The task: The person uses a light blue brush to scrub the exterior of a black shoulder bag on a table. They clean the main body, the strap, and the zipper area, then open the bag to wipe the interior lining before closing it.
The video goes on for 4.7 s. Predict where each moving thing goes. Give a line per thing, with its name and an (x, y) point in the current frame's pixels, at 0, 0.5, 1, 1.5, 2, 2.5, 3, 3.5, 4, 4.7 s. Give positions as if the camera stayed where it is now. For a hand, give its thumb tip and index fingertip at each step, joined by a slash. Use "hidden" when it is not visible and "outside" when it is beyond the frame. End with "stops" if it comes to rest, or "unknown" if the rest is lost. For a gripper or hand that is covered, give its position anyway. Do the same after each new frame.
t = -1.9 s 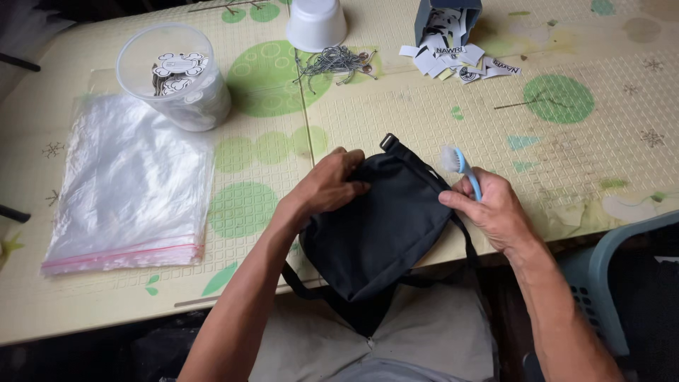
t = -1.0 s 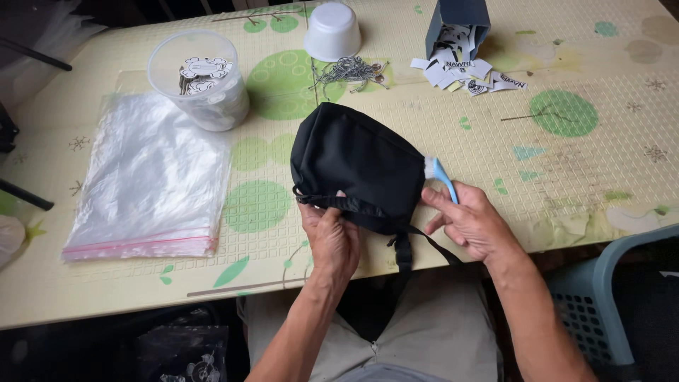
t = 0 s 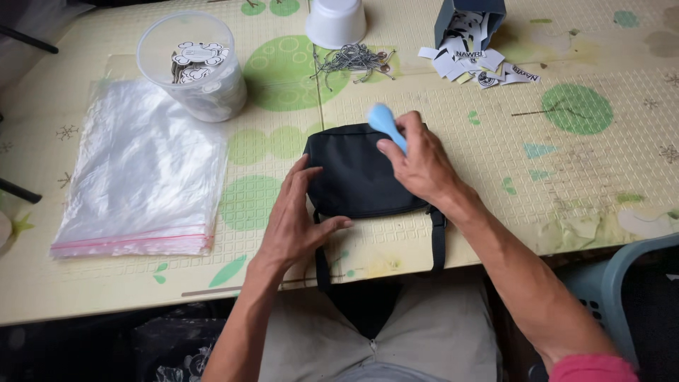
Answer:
black shoulder bag: (361, 172) (362, 165) (370, 171) (375, 178) (370, 174) (376, 174) (375, 174) (375, 174) (370, 173) (370, 166)
light blue brush: (389, 127) (348, 209) (379, 219) (395, 136) (411, 209) (445, 241) (372, 214) (460, 202) (463, 212) (500, 214)
left hand: (353, 224)/(320, 168) (353, 236)/(288, 149) (358, 230)/(319, 168) (365, 226)/(318, 167) (364, 227)/(318, 168) (364, 224)/(317, 169) (362, 242)/(332, 171) (365, 228)/(335, 173) (438, 221)/(443, 186) (439, 200)/(446, 195)
right hand: (379, 142)/(397, 129) (352, 203)/(337, 209) (388, 213)/(368, 217) (404, 141)/(394, 131) (424, 194)/(408, 194) (453, 214)/(434, 217) (390, 217)/(382, 208) (471, 213)/(464, 188) (460, 221)/(488, 208) (506, 221)/(499, 213)

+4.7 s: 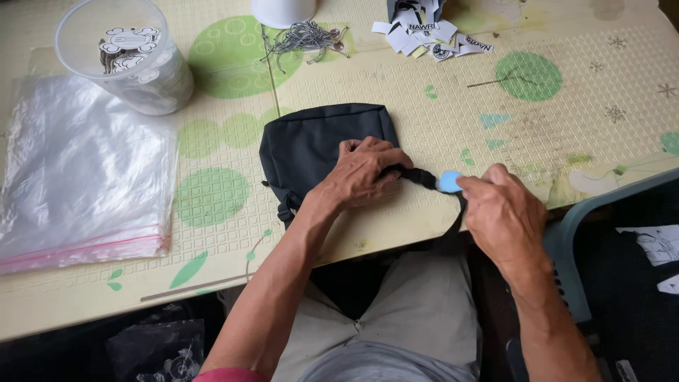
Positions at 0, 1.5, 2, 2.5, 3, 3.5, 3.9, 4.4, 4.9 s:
light blue brush: (455, 184) (439, 180) (427, 175) (398, 165) (426, 165) (416, 176) (398, 191) (408, 177) (404, 187)
left hand: (396, 176)/(403, 170) (392, 187)/(407, 145) (391, 185)/(407, 161) (376, 194)/(378, 167) (380, 177)/(376, 171) (366, 188)/(372, 178) (364, 195)/(366, 191) (373, 186)/(367, 191) (378, 184)/(370, 186)
right hand: (461, 190)/(454, 183) (453, 187)/(438, 178) (436, 187)/(448, 161) (392, 181)/(401, 171) (435, 180)/(429, 160) (429, 186)/(418, 173) (410, 193)/(397, 179) (422, 189)/(411, 174) (419, 195)/(405, 181)

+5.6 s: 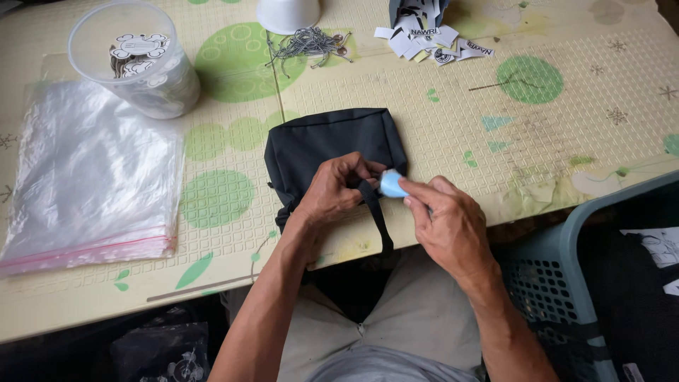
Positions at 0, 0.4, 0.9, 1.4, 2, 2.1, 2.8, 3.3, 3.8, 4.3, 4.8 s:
black shoulder bag: (331, 151) (330, 150) (327, 154) (329, 154) (333, 161) (335, 161) (332, 164) stops
light blue brush: (398, 187) (392, 192) (384, 192) (417, 178) (412, 178) (383, 182) (297, 200) (283, 215) (298, 198) (299, 187) (283, 219)
left hand: (383, 184)/(376, 182) (378, 177)/(372, 167) (368, 168)/(364, 155) (370, 172)/(368, 160) (378, 239)/(393, 166) (375, 230)/(387, 177) (272, 211)/(269, 196) (258, 207)/(269, 197) (265, 210)/(269, 196) (292, 224)/(266, 199) (279, 226)/(264, 201)
right hand: (413, 198)/(399, 185) (405, 201)/(394, 185) (393, 202)/(382, 188) (427, 195)/(418, 177) (421, 191)/(418, 167) (394, 196)/(388, 171) (313, 214)/(300, 201) (295, 229)/(282, 215) (310, 212)/(298, 194) (310, 196)/(297, 180) (299, 223)/(286, 216)

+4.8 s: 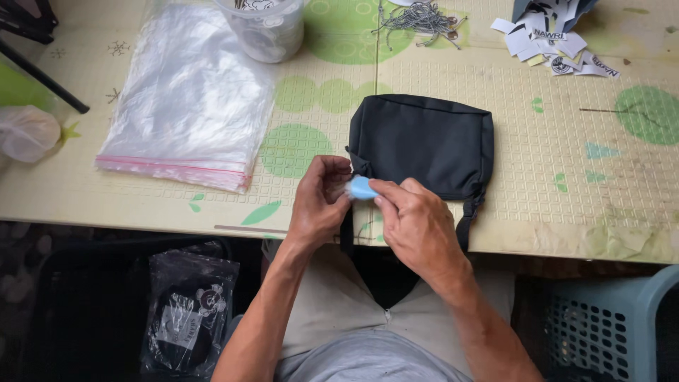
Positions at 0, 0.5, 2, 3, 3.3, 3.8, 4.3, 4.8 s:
light blue brush: (366, 189) (367, 187) (363, 184) (393, 182) (364, 159) (395, 167) (365, 168) (372, 175)
left hand: (355, 195)/(348, 166) (355, 194)/(352, 161) (352, 188)/(355, 169) (359, 183)/(354, 173) (359, 186)/(363, 182) (366, 183)/(364, 163) (355, 146)/(366, 148) (353, 143)/(362, 149)
right hand: (381, 196)/(369, 186) (381, 200)/(370, 185) (375, 199)/(363, 182) (403, 194)/(395, 177) (374, 172)/(365, 158) (404, 182)/(400, 160) (373, 184)/(364, 173) (381, 187)/(372, 175)

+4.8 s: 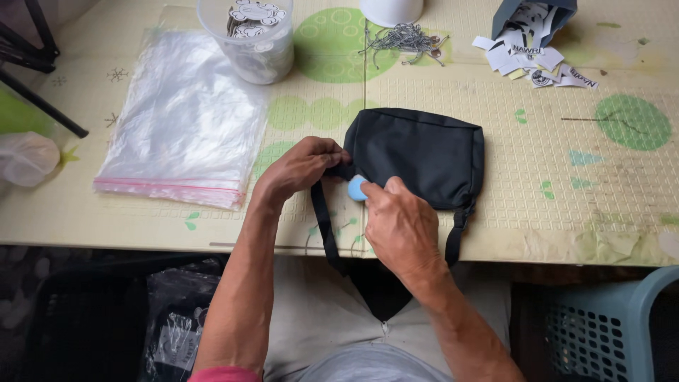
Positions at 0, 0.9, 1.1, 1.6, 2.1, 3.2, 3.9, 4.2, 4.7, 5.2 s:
light blue brush: (361, 190) (474, 214) (465, 166) (420, 192) (459, 308) (407, 122) (441, 128) (472, 131) (493, 252) (534, 185)
left hand: (342, 159)/(351, 165) (350, 168)/(357, 165) (373, 180)/(359, 158) (367, 178)/(363, 151) (366, 180)/(361, 151) (412, 203)/(413, 177) (413, 200)/(413, 174) (413, 201)/(413, 175) (413, 200)/(412, 173) (475, 190)/(474, 170)
right hand: (370, 201)/(361, 190) (486, 225)/(479, 210) (468, 183)/(458, 168) (437, 208)/(425, 195) (478, 284)/(454, 281) (415, 127)/(408, 118) (446, 137)/(441, 131) (483, 135)/(477, 128) (513, 230)/(491, 240) (526, 194)/(524, 187)

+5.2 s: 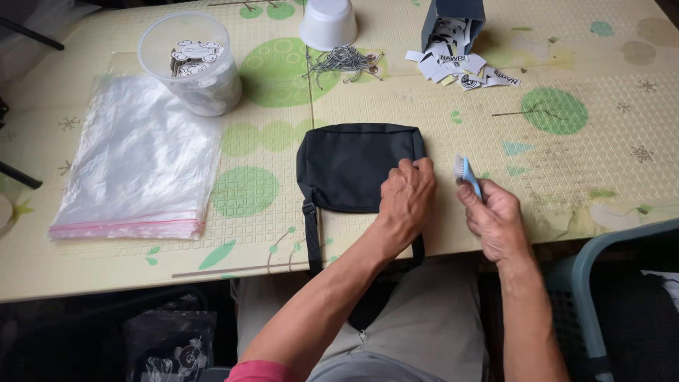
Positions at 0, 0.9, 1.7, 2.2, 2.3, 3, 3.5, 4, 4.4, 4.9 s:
black shoulder bag: (361, 168) (364, 179) (356, 182) (357, 180) (360, 177) (364, 178) (366, 183) (366, 185) (366, 178) (369, 179)
light blue brush: (468, 176) (423, 133) (328, 135) (361, 210) (359, 183) (393, 150) (426, 198) (335, 155) (427, 129) (320, 196)
left hand: (421, 188)/(416, 170) (296, 194)/(288, 175) (331, 216)/(308, 186) (342, 218)/(312, 191) (344, 219)/(311, 190) (350, 220)/(314, 192) (351, 218)/(315, 192) (350, 219)/(315, 193) (350, 219)/(312, 191) (353, 224)/(303, 185)
right hand: (462, 185)/(461, 179) (418, 142)/(435, 150) (338, 146)/(325, 146) (371, 185)/(355, 187) (375, 176)/(359, 179) (410, 162)/(395, 158) (440, 183)/(421, 185) (344, 157)/(336, 152) (437, 140)/(427, 134) (329, 191)/(319, 191)

